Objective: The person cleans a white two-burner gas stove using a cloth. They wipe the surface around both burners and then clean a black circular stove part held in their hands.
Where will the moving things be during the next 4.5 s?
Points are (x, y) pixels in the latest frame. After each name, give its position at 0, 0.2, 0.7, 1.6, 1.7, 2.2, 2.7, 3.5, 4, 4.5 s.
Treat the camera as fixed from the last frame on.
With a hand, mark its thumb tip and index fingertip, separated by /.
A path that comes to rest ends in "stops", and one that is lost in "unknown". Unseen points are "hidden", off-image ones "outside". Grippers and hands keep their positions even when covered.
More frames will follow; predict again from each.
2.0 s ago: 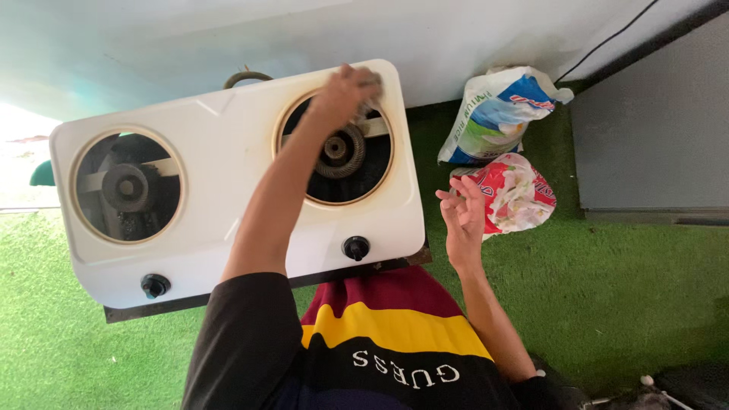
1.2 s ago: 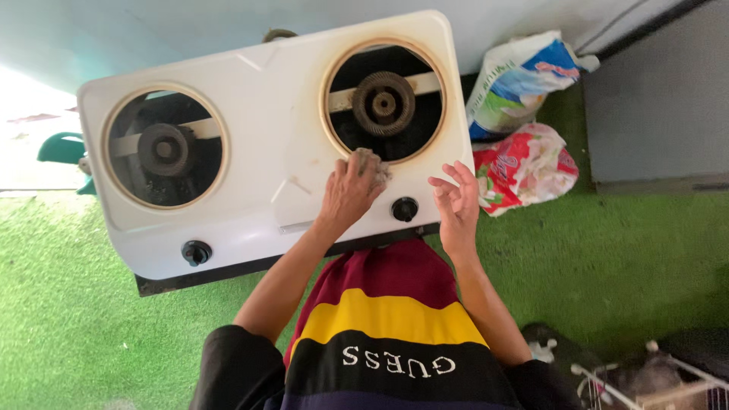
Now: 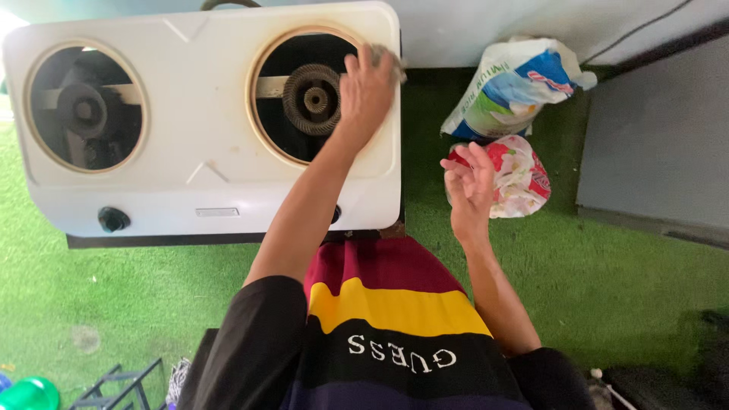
gray-beige cleaning cloth: (385, 64) (395, 110) (379, 108) (327, 162) (344, 166) (425, 201) (488, 243) (565, 306) (487, 263) (438, 269)
left hand: (387, 84)/(387, 62) (390, 121)/(397, 98) (375, 122)/(376, 99) (309, 146)/(313, 130) (319, 140)/(337, 133) (409, 180)/(424, 178) (457, 233)/(489, 206) (525, 290)/(500, 285) (495, 261)/(506, 249) (438, 265)/(427, 231)
right hand: (452, 175)/(472, 147) (454, 168)/(475, 140) (445, 159)/(464, 130) (367, 182)/(369, 160) (367, 181)/(376, 155) (435, 208)/(456, 186) (522, 249)/(528, 231) (637, 281)/(618, 256) (484, 279)/(489, 243) (446, 261)/(455, 248)

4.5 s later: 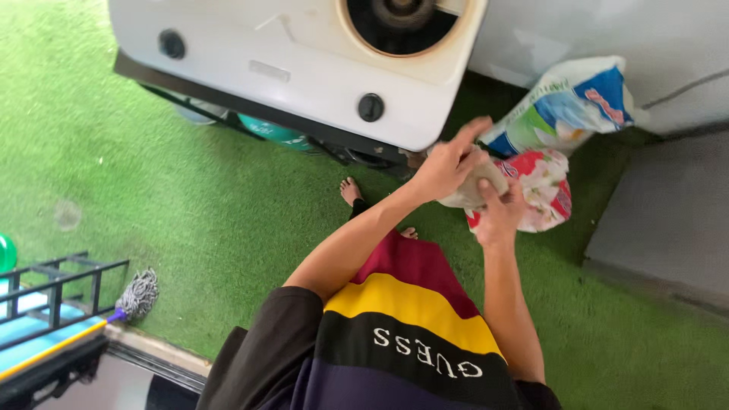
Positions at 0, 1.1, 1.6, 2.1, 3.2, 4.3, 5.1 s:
gray-beige cleaning cloth: (476, 182) (460, 204) (463, 203) (466, 209) outside (455, 10) (453, 24)
left hand: (483, 166)/(484, 127) (428, 179)/(438, 192) (466, 196)/(460, 187) (461, 231)/(486, 178) outside (451, 0)/outside (451, 8)/outside
right hand: (484, 182)/(495, 175) (472, 190)/(485, 182) (488, 196)/(473, 185) (492, 182)/(487, 172) (548, 125)/(549, 118) (558, 145)/(562, 142) (549, 146)/(560, 142)

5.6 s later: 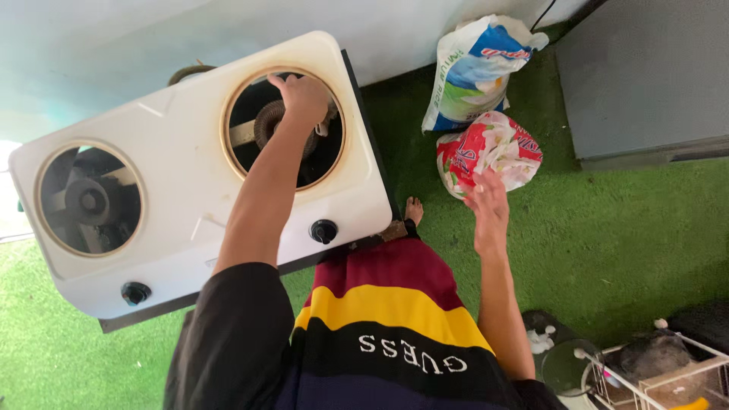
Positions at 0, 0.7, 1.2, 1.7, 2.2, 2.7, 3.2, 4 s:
gray-beige cleaning cloth: (326, 116) (272, 83) (388, 208) (432, 207) (421, 210) (401, 201) (314, 104) (315, 109)
left hand: (312, 112)/(306, 100) (279, 107)/(264, 79) (391, 239)/(372, 195) (432, 235)/(425, 191) (403, 207)/(398, 195) (404, 221)/(385, 164) (310, 121)/(318, 105) (310, 103)/(309, 95)
right hand: (480, 188)/(487, 173) (460, 183)/(456, 172) (405, 194)/(389, 177) (441, 209)/(449, 181) (426, 205)/(438, 181) (424, 176)/(418, 170) (427, 167)/(430, 146) (458, 176)/(465, 159)

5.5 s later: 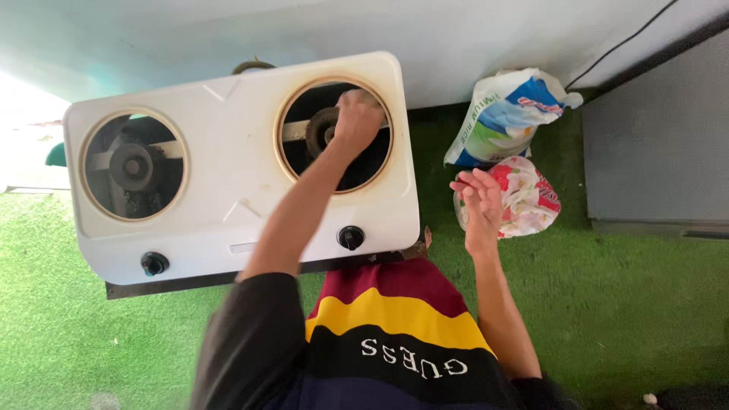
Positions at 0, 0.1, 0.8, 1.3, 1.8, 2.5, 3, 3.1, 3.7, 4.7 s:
gray-beige cleaning cloth: (364, 105) (364, 101) (315, 71) (298, 113) (299, 149) (388, 190) (404, 200) (405, 200) (413, 232) (476, 402)
left hand: (376, 115)/(375, 110) (370, 100)/(365, 94) (308, 74)/(316, 46) (302, 135)/(300, 108) (291, 121)/(292, 117) (364, 221)/(367, 192) (295, 132)/(299, 125) (283, 118)/(288, 110) (294, 109)/(291, 111) (404, 343)/(415, 324)
right hand: (469, 186)/(477, 168) (472, 186)/(479, 169) (483, 189)/(489, 174) (429, 190)/(436, 174) (415, 197)/(422, 183) (411, 185)/(387, 166) (424, 197)/(409, 181) (425, 195)/(411, 179) (435, 231)/(425, 211) outside/(488, 386)

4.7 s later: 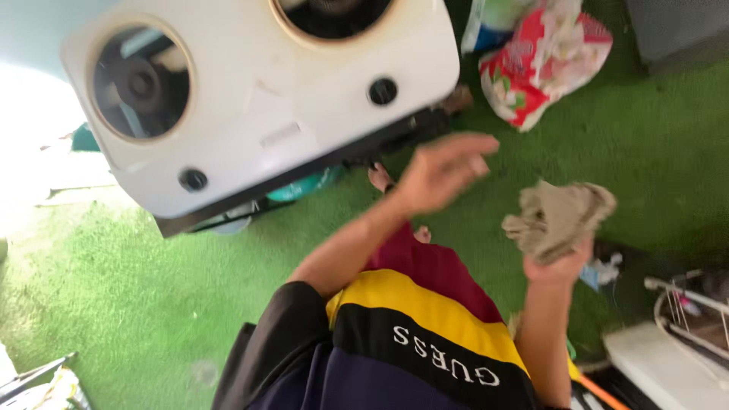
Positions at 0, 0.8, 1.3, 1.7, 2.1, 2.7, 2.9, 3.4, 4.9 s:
gray-beige cleaning cloth: (557, 219) (342, 101) outside outside outside outside (235, 1) (391, 39) (466, 22)
left hand: (466, 171)/(474, 150) (348, 130)/(324, 92) (227, 10)/outside outside outside (255, 8)/outside (238, 18)/outside (372, 67)/(386, 29) (440, 16)/outside
right hand: (586, 226)/(567, 200) (435, 164)/(438, 136) (414, 96)/(424, 78) (416, 70)/(426, 55) (436, 83)/(447, 69) (389, 49)/(401, 31) (396, 45)/(408, 27) (445, 99)/(454, 88) (488, 59)/(496, 47)

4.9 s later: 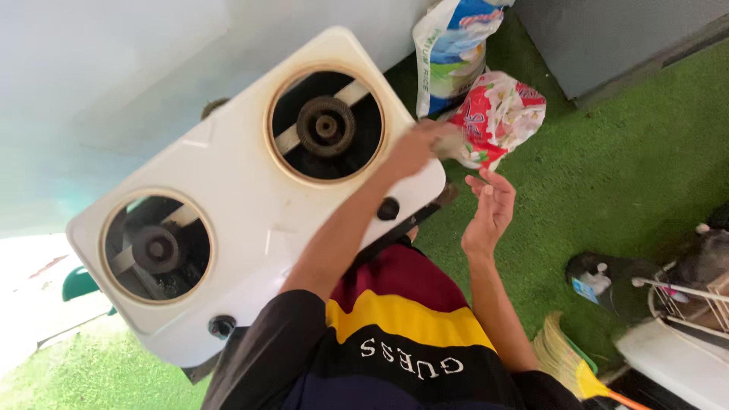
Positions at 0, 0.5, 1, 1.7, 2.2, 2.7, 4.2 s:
gray-beige cleaning cloth: (449, 143) (446, 183) (430, 140) (516, 229) (518, 207) (507, 202) (348, 95)
left hand: (426, 142)/(438, 125) (437, 193)/(448, 173) (435, 159)/(436, 138) (515, 233)/(510, 207) (526, 221)/(506, 195) (515, 232)/(506, 193) (359, 117)/(360, 113)
right hand: (488, 189)/(491, 177) (508, 250)/(509, 237) (551, 253)/(548, 238) (581, 212)/(576, 200) (536, 202)/(523, 184) (534, 183)/(499, 162) (459, 156)/(470, 132)

